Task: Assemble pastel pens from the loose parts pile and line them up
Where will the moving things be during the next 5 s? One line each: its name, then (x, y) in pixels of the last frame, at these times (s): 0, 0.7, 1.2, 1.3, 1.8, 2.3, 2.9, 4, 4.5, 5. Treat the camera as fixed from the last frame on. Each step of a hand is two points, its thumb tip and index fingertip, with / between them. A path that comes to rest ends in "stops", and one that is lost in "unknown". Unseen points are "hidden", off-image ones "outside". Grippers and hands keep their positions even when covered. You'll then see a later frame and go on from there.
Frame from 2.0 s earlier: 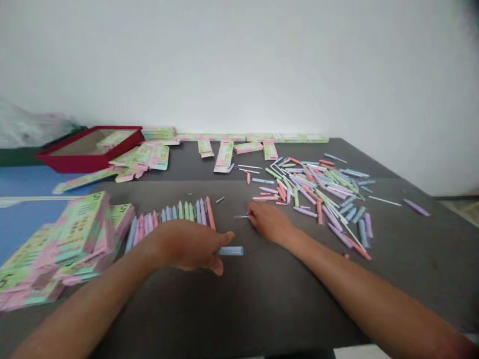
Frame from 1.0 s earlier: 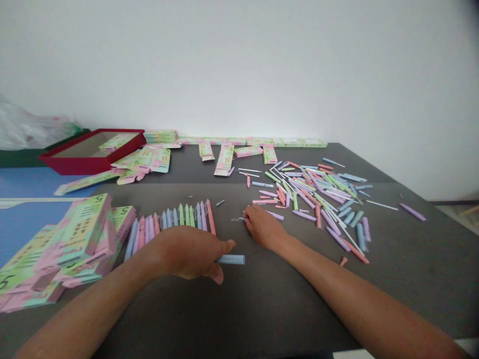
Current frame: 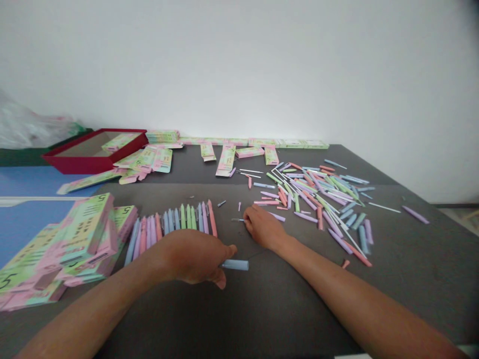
blue pen barrel: (236, 264) (237, 267) (239, 271) (239, 273) (238, 275) (239, 277) (240, 280) stops
small blue pen plunger: hidden hidden hidden hidden (249, 206) (249, 207) (249, 204) (251, 206) (257, 205) (262, 203)
small metal spring: (235, 219) (235, 219) (234, 222) hidden hidden hidden hidden hidden hidden (252, 226)
left hand: (221, 284)/(233, 253) (221, 288)/(233, 255) (224, 294)/(236, 259) (225, 296)/(237, 260) (223, 297)/(237, 266) (222, 300)/(235, 269) (225, 301)/(236, 271) (222, 302)/(235, 275) stops
right hand: (247, 221)/(245, 221) (245, 222)/(244, 220) (236, 223)/(233, 221) (235, 221)/(233, 222) (248, 205)/(249, 205) (252, 209)/(244, 199) (250, 212)/(245, 195) (250, 211)/(246, 200) (258, 195)/(264, 207) (260, 194)/(263, 204)

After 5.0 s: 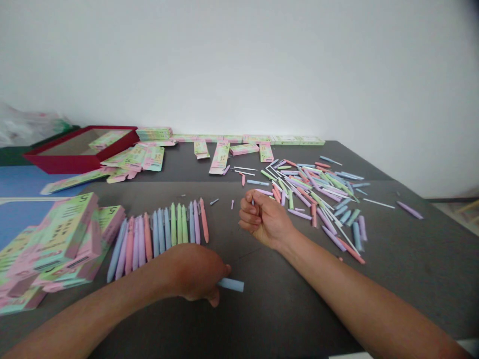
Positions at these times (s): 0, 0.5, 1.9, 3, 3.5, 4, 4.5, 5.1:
blue pen barrel: (231, 284) (230, 285) (230, 284) (230, 283) (214, 229) (218, 233) (219, 233) (219, 238)
small blue pen plunger: (253, 201) hidden (254, 205) (252, 205) (236, 216) (229, 228) (231, 232) (232, 234)
left hand: (212, 303)/(227, 276) (211, 305)/(227, 277) (211, 304)/(225, 277) (211, 303)/(228, 275) (203, 250)/(210, 241) (207, 254)/(206, 253) (207, 256)/(208, 255) (208, 260)/(199, 261)
right hand: (250, 192)/(254, 202) (250, 201)/(249, 198) (251, 198)/(253, 199) (251, 205)/(253, 198) (240, 219)/(237, 215) (237, 228)/(230, 227) (238, 235)/(226, 227) (235, 248)/(214, 239)

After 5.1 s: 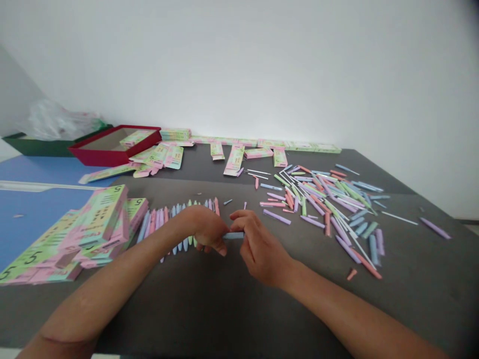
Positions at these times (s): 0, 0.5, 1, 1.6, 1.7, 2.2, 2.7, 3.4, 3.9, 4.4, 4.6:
blue pen barrel: (234, 235) (234, 235) (234, 236) (233, 236) (232, 233) (232, 232) (234, 229) (258, 209) (267, 205) (271, 201) (271, 201)
right hand: (248, 247)/(231, 235) (248, 250)/(231, 231) (245, 251)/(230, 227) (243, 251)/(232, 221) (248, 243)/(239, 217) (236, 238)/(235, 232) (237, 232)/(237, 229) (266, 196)/(267, 197) (272, 191)/(274, 191) stops

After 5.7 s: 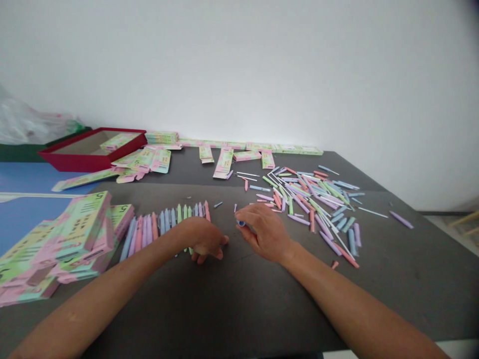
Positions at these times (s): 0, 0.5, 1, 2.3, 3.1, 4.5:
blue pen barrel: (241, 222) (236, 227) (233, 235) (233, 235) (233, 235) (228, 231)
coral pink pen: (207, 211) (207, 211) (207, 211) (207, 211) (207, 211) (217, 212)
left hand: (213, 260)/(225, 250) (218, 263)/(226, 247) (215, 264)/(220, 257) (221, 261)/(220, 253) (220, 261)/(221, 254) (229, 259)/(225, 236)
right hand: (240, 228)/(233, 222) (234, 232)/(233, 227) (231, 240)/(228, 236) (231, 242)/(230, 236) (231, 241)/(230, 236) (227, 240)/(225, 232)

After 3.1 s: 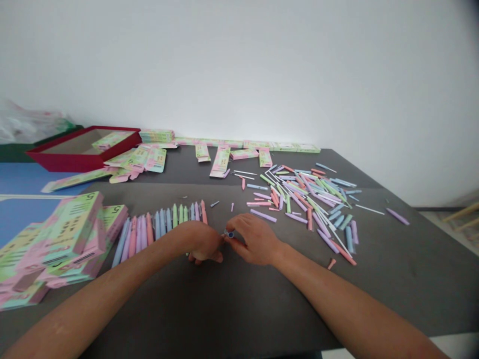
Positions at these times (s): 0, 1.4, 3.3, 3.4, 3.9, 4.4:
blue pen barrel: (230, 234) (225, 231) (219, 228) (219, 228) (219, 230) (227, 214)
purple pen: (197, 212) (200, 205) hidden (196, 200) (196, 200) (202, 202)
coral pink pen: (204, 212) (212, 211) hidden (210, 207) (210, 208) (218, 217)
left hand: (217, 261)/(218, 254) (226, 259)/(223, 236) unknown
right hand: (228, 241)/(227, 236) (223, 240)/(222, 232) (229, 233)/(222, 229) (224, 234)/(222, 236) (221, 235)/(213, 237) (236, 217)/(230, 219)

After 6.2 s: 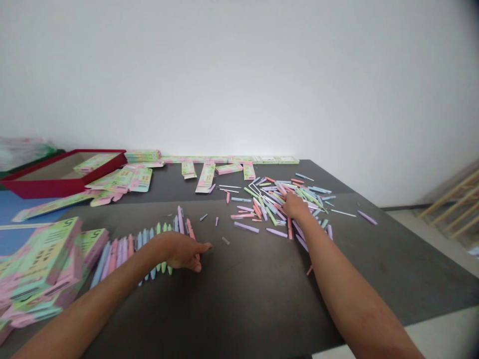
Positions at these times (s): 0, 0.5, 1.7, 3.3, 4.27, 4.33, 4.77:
green pen barrel: hidden (281, 185) (206, 236) (196, 240) (197, 249) stops
white ink refill: (230, 190) (230, 190) (230, 190) (227, 190) (284, 208) (289, 214) (316, 226)
left hand: (195, 271)/(211, 246) (196, 270)/(210, 247) (206, 254)/(214, 221) (192, 260)/(206, 225) (193, 271)/(212, 241) (194, 272)/(212, 242) (192, 269)/(207, 243)
right hand: (282, 204)/(285, 199) (284, 194)/(282, 196) (209, 253)/(204, 248) (233, 191)/(235, 191) (289, 214)/(283, 209) (295, 220)/(287, 214) (318, 222)/(314, 221)

